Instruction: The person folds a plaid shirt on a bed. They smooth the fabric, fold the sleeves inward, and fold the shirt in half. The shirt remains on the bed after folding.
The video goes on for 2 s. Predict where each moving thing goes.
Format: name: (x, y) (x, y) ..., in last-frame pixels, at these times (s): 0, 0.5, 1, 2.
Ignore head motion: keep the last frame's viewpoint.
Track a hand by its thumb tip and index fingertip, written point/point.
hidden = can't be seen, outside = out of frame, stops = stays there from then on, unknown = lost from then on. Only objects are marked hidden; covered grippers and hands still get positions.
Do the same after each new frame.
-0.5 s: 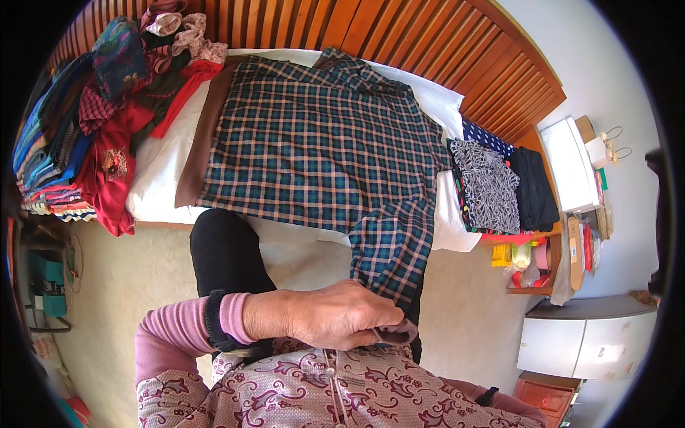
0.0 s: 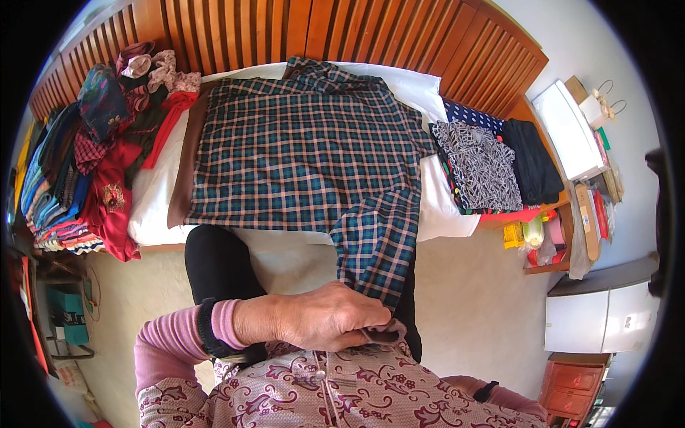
teal plaid shirt: (312, 160) (325, 162) (342, 166) (339, 165)
right hand: (417, 398)/(413, 396) (424, 405)/(423, 407) (430, 406)/(431, 410) (425, 385)/(421, 385)

